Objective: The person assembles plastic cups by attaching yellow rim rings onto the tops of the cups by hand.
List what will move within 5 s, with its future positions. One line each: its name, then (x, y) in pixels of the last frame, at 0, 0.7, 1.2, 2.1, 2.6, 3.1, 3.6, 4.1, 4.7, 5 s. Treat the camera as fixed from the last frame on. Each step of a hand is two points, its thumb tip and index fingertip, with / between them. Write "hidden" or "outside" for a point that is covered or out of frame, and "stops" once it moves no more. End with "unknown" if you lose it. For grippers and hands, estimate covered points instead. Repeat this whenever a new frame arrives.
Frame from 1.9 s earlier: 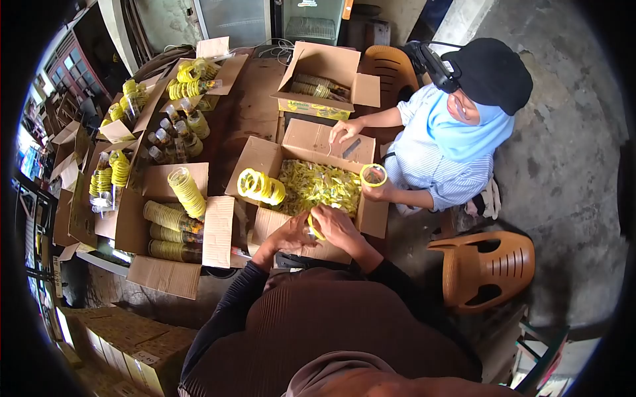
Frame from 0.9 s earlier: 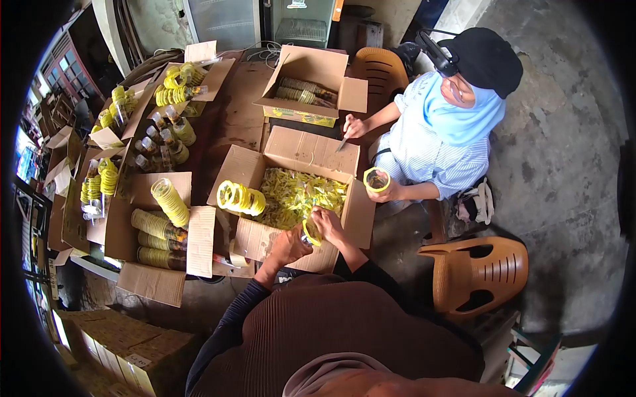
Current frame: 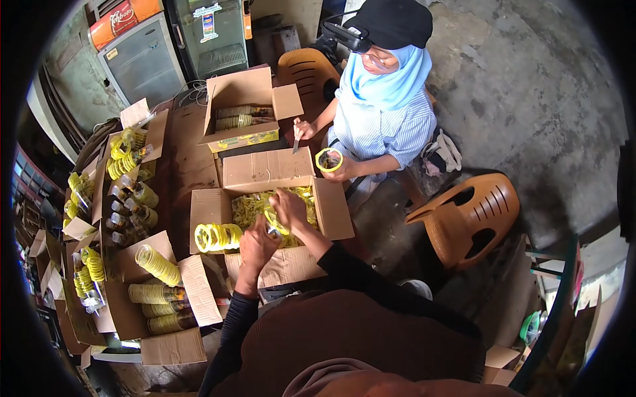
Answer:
clear plastic cup with yellow rim: (274, 223) (256, 260) (276, 231) (285, 258) (286, 262) (290, 261) (303, 241) (297, 243) (283, 252) (282, 256)
left hand: (275, 232)/(265, 223) (272, 263)/(252, 248) (286, 239)/(268, 222) (285, 272)/(290, 262) (292, 277)/(294, 264) (296, 273)/(294, 263) (314, 247)/(298, 226) (312, 245)/(295, 229) (294, 257)/(274, 236) (291, 260)/(274, 239)
right hand: (271, 195)/(277, 197) (293, 212)/(297, 210) (298, 213)/(298, 206) (284, 250)/(285, 242) (282, 254)/(281, 247) (285, 255)/(287, 247) (298, 226)/(298, 223) (306, 211)/(311, 206) (295, 228)/(298, 226) (281, 253)/(293, 246)

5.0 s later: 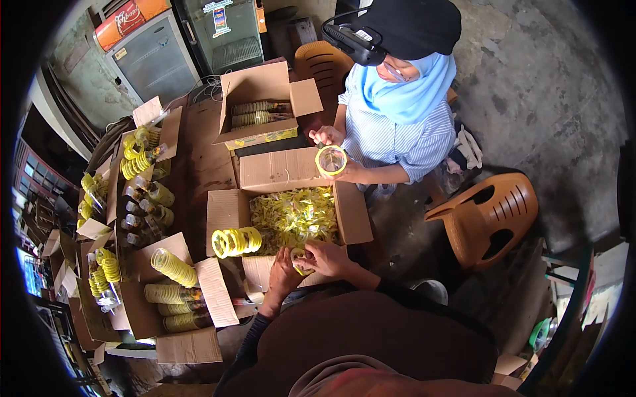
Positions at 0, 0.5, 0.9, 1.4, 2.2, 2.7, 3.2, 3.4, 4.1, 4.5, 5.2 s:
clear plastic cup with yellow rim: (300, 262) (309, 268) (308, 273) (305, 261) (289, 255) (298, 261) (301, 269) (302, 270) (309, 251) (305, 236) (274, 242)
left hand: (309, 265)/(292, 245) (319, 275)/(304, 252) (320, 285)/(311, 260) (312, 271)/(301, 247) (301, 259)/(279, 241) (307, 270)/(287, 245) (316, 281)/(302, 255) (315, 284)/(307, 261) (318, 256)/(300, 237) (312, 245)/(292, 225) (284, 245)/(261, 231)
right hand: (299, 260)/(312, 252) (312, 259)/(317, 253) (308, 268)/(311, 260) (303, 250)/(306, 247) (320, 217)/(325, 217) (300, 249)/(304, 238) (301, 255)/(303, 251) (300, 257)/(303, 254) (328, 214)/(331, 215) (329, 215)/(332, 212) (318, 243)/(317, 238)

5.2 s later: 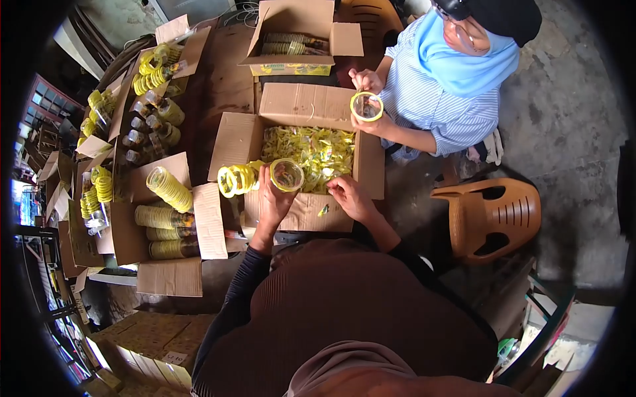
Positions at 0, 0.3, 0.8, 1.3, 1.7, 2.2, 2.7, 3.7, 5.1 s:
clear plastic cup with yellow rim: (286, 177) (282, 190) (280, 205) (329, 270) (357, 305) (372, 317) (420, 287) (341, 257) (299, 183)
small yellow plastic scrap: (324, 209) (323, 211) (338, 190) hidden hidden hidden hidden hidden hidden
left hand: (295, 183)/(275, 162) (292, 196)/(274, 175) (294, 211)/(281, 194) (339, 276)/(331, 261) (357, 308)/(360, 297) (384, 327)/(377, 306) (373, 313)/(371, 295) (352, 266)/(344, 244) (312, 189)/(284, 171)
right hand: (332, 188)/(332, 182) (327, 212)/(323, 204) (337, 191)/(341, 181) (354, 268)/(354, 263) (366, 311)/(372, 303) (372, 331)/(385, 308) (414, 290)/(418, 285) (356, 264)/(358, 249) (323, 169)/(326, 165)

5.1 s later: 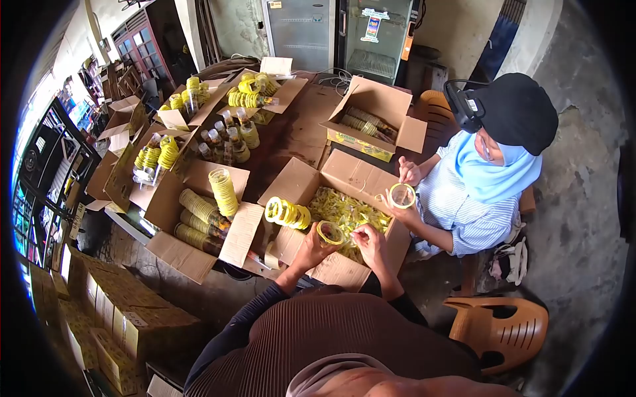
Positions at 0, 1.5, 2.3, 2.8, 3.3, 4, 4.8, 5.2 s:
clear plastic cup with yellow rim: (330, 235) (354, 249) (355, 253) (354, 256) (353, 252) (353, 244) (349, 241) (347, 240)
left hand: (338, 244)/(322, 221) (357, 258)/(354, 237) (353, 264)/(347, 236) (360, 265)/(356, 246) (359, 262)/(355, 242) (357, 253)/(355, 234) (353, 251)/(354, 234) (348, 254)/(348, 229)
right hand: (353, 231)/(357, 229) (361, 240)/(364, 238) (361, 245)/(365, 238) (361, 247)/(364, 243) (367, 240)/(369, 237) (365, 236)/(369, 233) (373, 228)/(373, 226) (355, 250)/(354, 245)

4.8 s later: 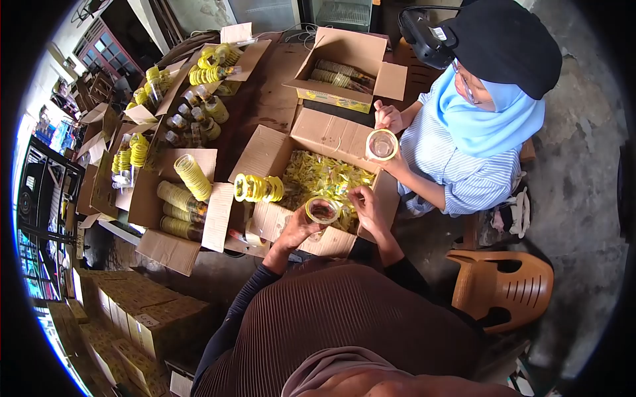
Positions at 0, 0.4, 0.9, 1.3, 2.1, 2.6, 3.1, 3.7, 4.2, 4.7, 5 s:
clear plastic cup with yellow rim: (321, 212) (319, 212) (315, 215) (306, 216) (314, 216) (312, 217) (293, 212) (237, 237) (237, 247) (248, 240) (252, 243)
left hand: (325, 224)/(327, 203) (323, 227)/(320, 199) (316, 218)/(311, 198) (317, 220)/(322, 201) (316, 223)/(313, 203) (319, 232)/(318, 204) (299, 225)/(298, 201) (244, 241)/(236, 224) (244, 249)/(235, 234) (255, 242)/(246, 227) (259, 246)/(250, 230)
right hand: (350, 192)/(351, 190) (328, 222)/(326, 217) (332, 217)/(335, 214) (326, 222)/(331, 222) (337, 215)/(342, 216) (350, 207)/(350, 205) (340, 218)/(338, 211) (293, 265)/(290, 260) (293, 262)/(292, 252) (304, 263)/(293, 252) (301, 266)/(295, 254)

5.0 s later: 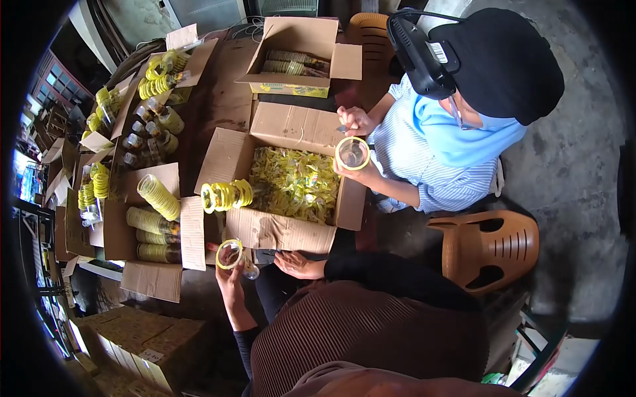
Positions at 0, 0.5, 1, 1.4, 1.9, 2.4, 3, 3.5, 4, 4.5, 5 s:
clear plastic cup with yellow rim: (234, 257) (239, 255) (243, 249) (265, 233) (280, 220) (282, 221) (286, 220) (287, 224) (288, 228) (286, 231) (286, 233)
small dark knife: (265, 256) (266, 258) (287, 232) (297, 214) (312, 219) (305, 220) (315, 223) (308, 222) (304, 224) (311, 217) (308, 233)
left hand: (241, 258)/(228, 243) (247, 258)/(234, 242) (253, 254)/(239, 236) (279, 242)/(261, 218) (291, 226)/(271, 210) (295, 225)/(278, 211) (294, 229)/(280, 210) (294, 232)/(282, 215) (294, 235)/(282, 217) (294, 241)/(288, 221) (301, 241)/(280, 216)
right hand: (286, 266)/(278, 255) (276, 268)/(274, 261) (294, 237)/(293, 238) (305, 223)/(306, 220) (320, 226)/(320, 219) (315, 226)/(315, 220) (328, 227)/(329, 222) (320, 236)/(321, 227) (313, 237)/(318, 233) (323, 229)/(324, 222) (318, 239)/(318, 233)

